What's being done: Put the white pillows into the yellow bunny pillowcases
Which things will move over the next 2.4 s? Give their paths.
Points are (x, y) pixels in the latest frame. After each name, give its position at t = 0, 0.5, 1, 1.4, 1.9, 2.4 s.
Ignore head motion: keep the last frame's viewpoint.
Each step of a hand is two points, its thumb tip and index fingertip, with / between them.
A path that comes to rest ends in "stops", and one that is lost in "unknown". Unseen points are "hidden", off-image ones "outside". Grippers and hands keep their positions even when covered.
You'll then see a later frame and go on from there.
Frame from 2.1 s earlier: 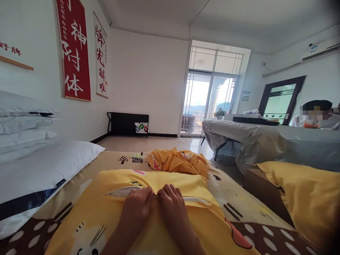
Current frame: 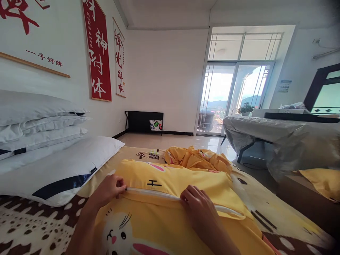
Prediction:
left hand: (128, 186)/(121, 192) (125, 185)/(118, 192) (120, 185)/(116, 189) (120, 182)/(115, 188) (124, 186)/(118, 192) (124, 187)/(119, 192)

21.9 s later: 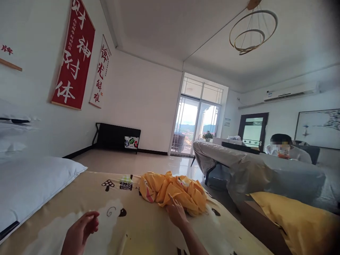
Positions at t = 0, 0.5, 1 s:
left hand: (97, 215)/(99, 216) (110, 218)/(112, 221) (120, 225)/(122, 229)
right hand: (172, 209)/(168, 214) (183, 189)/(180, 189) (173, 193)/(175, 191)

